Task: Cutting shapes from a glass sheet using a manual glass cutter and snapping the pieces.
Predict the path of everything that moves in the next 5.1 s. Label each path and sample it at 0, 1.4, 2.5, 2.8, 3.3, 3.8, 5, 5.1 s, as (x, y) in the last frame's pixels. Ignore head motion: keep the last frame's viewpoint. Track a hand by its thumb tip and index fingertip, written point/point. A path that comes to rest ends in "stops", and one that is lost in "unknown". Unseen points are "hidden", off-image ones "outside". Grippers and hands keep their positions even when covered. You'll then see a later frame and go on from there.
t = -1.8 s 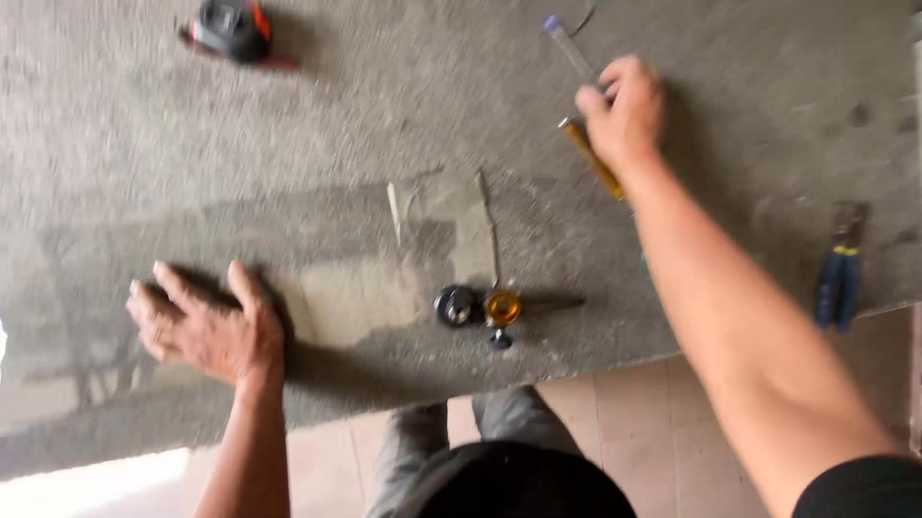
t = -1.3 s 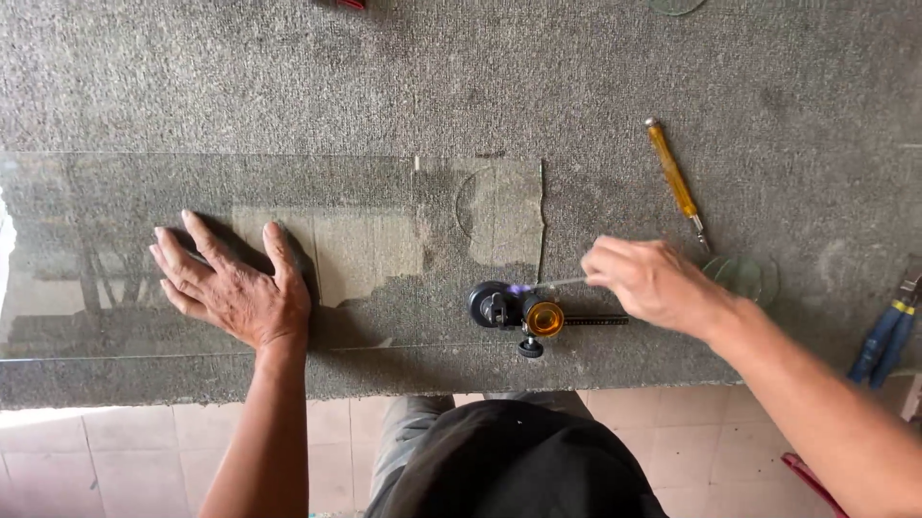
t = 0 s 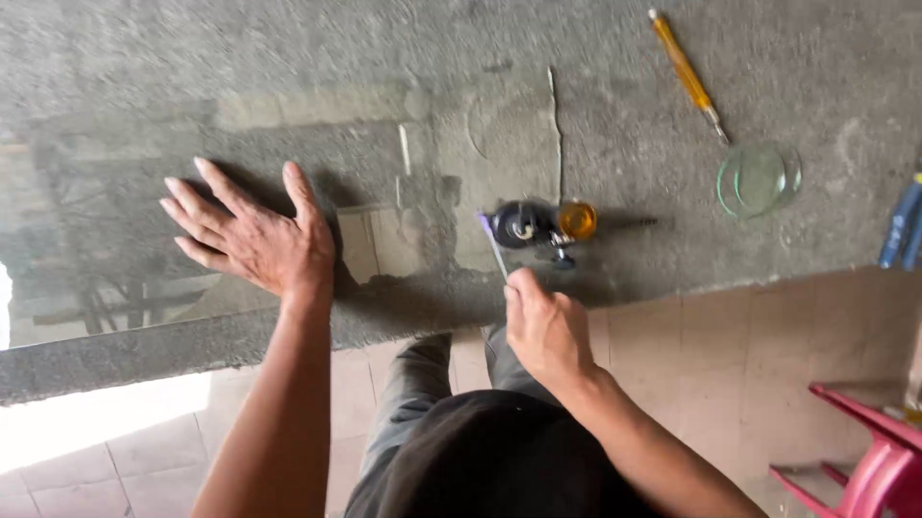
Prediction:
purple-tipped swab stick: (497, 252) outside hidden hidden hidden hidden outside outside
black circle cutter with orange knob: (553, 224) (553, 224) (559, 227) (559, 223) (539, 257) (484, 252) (550, 200) (557, 210)
left hand: (291, 164)/(196, 162) (302, 157)/(206, 151) (349, 139)/(305, 109) (316, 177)/(266, 147) (314, 177)/(205, 167) (305, 166)/(197, 163) (304, 163)/(192, 160) (304, 162)/(191, 160)
right hand: (514, 294)/(512, 310) outside (627, 223)/(624, 224) (627, 216)/(626, 220) (558, 304)/(563, 319) (487, 292)/(500, 296) (579, 178)/(632, 99) (590, 200)/(644, 132)

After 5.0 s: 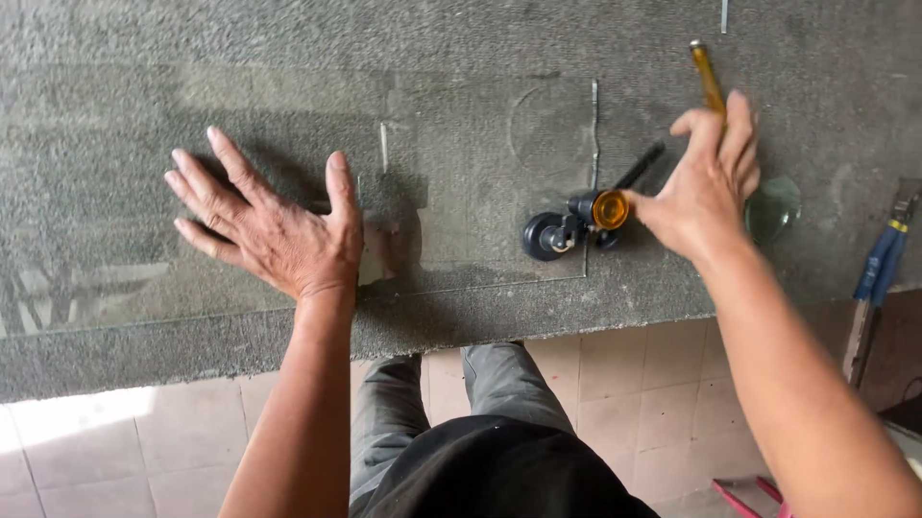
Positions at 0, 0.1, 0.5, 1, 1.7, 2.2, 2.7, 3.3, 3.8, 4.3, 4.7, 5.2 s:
black circle cutter with orange knob: (588, 220) (590, 231) (587, 242) (575, 245) (625, 233) outside outside stops
yellow-handled glass cutter: (710, 86) (710, 86) (710, 86) (710, 86) (710, 86) (702, 108) (627, 268) (601, 265) (703, 242) (625, 124) (583, 112) (568, 103)
left hand: (340, 154)/(211, 136) (342, 153)/(211, 135) (345, 153)/(216, 133) (547, 286)/(537, 201) (622, 260)/(621, 232) outside (500, 45)/outside (356, 168)/(276, 137) (358, 166)/(277, 134) (355, 166)/(273, 126) (354, 156)/(266, 120) (353, 152)/(267, 120)
right hand: (615, 201)/(680, 129) (622, 224)/(684, 163) (604, 256)/(674, 207) (564, 240)/(572, 200) (716, 146)/(712, 157) (704, 133)/(723, 135) (631, 288)/(627, 275) (603, 289)/(610, 278) (642, 246)/(626, 241) (576, 108)/(572, 107) (552, 97)/(548, 96) (537, 75)/(544, 92)

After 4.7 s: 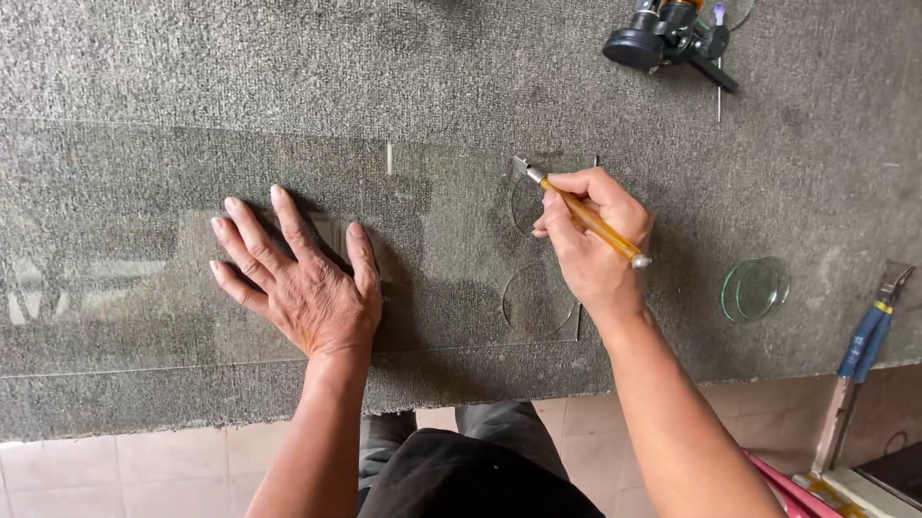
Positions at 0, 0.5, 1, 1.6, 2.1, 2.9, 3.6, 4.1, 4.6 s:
yellow-handled glass cutter: (581, 211) (567, 203) (559, 216) (562, 246) (560, 284) (549, 344) (544, 410) (547, 443) (620, 348)
long glass sheet: (295, 248) (295, 248) (295, 248) (295, 248) (295, 248) (295, 248) (295, 248) (295, 248) (224, 246)
left hand: (356, 226)/(273, 190) (355, 222)/(274, 190) (354, 225)/(274, 189) (353, 224)/(273, 190) (352, 222)/(269, 188) (350, 223)/(269, 190) (352, 220)/(269, 188) (352, 223)/(268, 195) (398, 326)/(404, 333)
right hand: (552, 193)/(549, 190) (539, 172)/(545, 187) (534, 182)/(546, 206) (536, 213)/(541, 235) (537, 247)/(545, 272) (528, 305)/(535, 329) (524, 368)/(530, 388) (525, 407)/(533, 427) (595, 332)/(587, 317)

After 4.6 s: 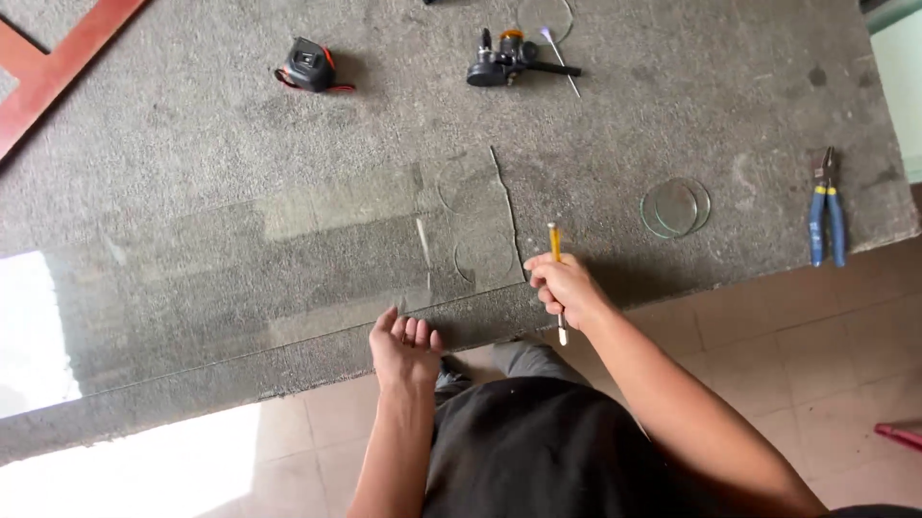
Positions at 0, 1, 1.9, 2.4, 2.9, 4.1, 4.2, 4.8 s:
yellow-handled glass cutter: (558, 281) (578, 268) (509, 317) (508, 284) (506, 245) (551, 213) (537, 213) (599, 214)
long glass sheet: (267, 273) (246, 271) (256, 273) (248, 295) (259, 285) (291, 255) (285, 262) (253, 267)
left hand: (391, 308)/(402, 318) (376, 280)/(395, 286) (379, 300)/(399, 304) (381, 333)/(404, 337) (380, 333)/(411, 327) (377, 324)/(406, 318) (379, 323)/(409, 319) (388, 298)/(414, 297)
right hand: (535, 274)/(528, 266) (573, 263)/(573, 275) (509, 320)/(507, 322) (509, 285)/(501, 283) (504, 244)/(492, 238) (536, 221)/(509, 221) (501, 240)/(491, 233) (565, 223)/(555, 226)

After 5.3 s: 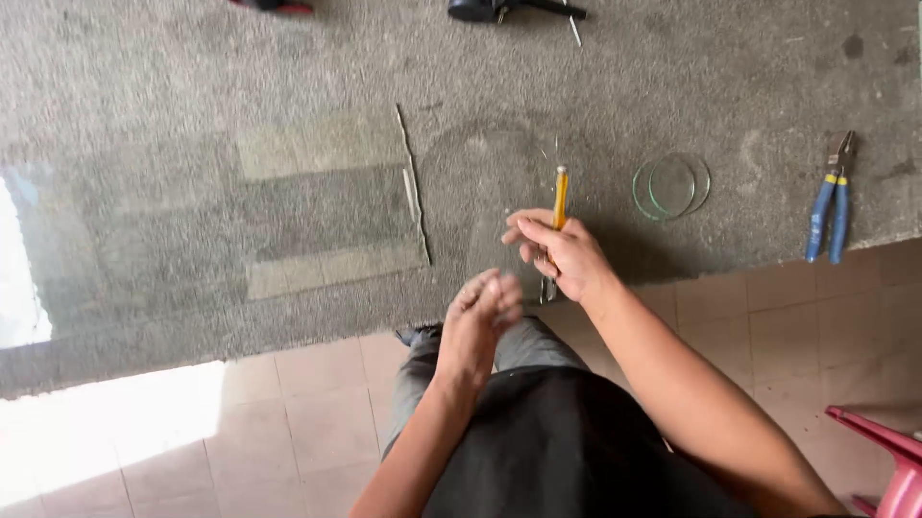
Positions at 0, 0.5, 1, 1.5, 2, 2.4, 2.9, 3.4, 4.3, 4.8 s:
yellow-handled glass cutter: (558, 219) (667, 219) (609, 247) (594, 252) (591, 264) (549, 266) (545, 264) (571, 261) (622, 250) (602, 247)
small scored glass piece: (516, 223) (526, 259) (515, 245) (518, 244) (519, 244) (517, 249) (517, 248) (516, 249) (523, 260) (518, 244)
left hand: (498, 284)/(500, 272) (496, 321)/(504, 327) (513, 304)/(520, 308) (515, 304)/(523, 309) (515, 303)/(522, 308) (516, 303)/(524, 308) (515, 303)/(523, 307) (511, 305)/(519, 309) (517, 310)/(526, 312) (524, 336)/(528, 336)
right hand: (518, 221)/(510, 220) (637, 209)/(623, 227) (577, 260)/(573, 258) (565, 266)/(568, 262) (563, 277)/(574, 269) (522, 281)/(533, 271) (519, 278)/(534, 269) (545, 273)/(562, 267) (592, 256)/(570, 263) (594, 238)/(547, 240)

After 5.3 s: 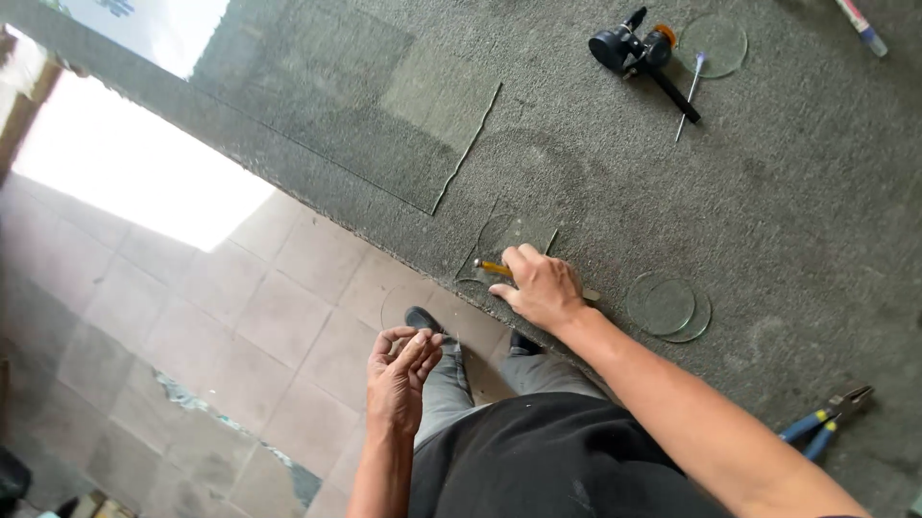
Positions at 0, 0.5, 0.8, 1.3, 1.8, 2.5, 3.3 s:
yellow-handled glass cutter: (519, 275) (644, 194) (599, 343) (543, 483) (599, 471) (616, 497) outside
small scored glass piece: (513, 242) (586, 165) (586, 165) (586, 165) (586, 165) (586, 165) (595, 155)
round glass cutout: (415, 309) (496, 277) (507, 277) (508, 320) (538, 366) (533, 342) (655, 287)
left hand: (422, 337)/(411, 334) (493, 296)/(477, 272) (509, 266)/(501, 270) (495, 325)/(484, 319) (523, 374)/(511, 371) (527, 345)/(518, 343) (575, 148)/(542, 133)
right hand: (490, 292)/(510, 268) (630, 209)/(631, 206) (593, 360)/(605, 325) (563, 484)/(534, 449) (622, 483)/(606, 465) (646, 503)/(621, 488) outside

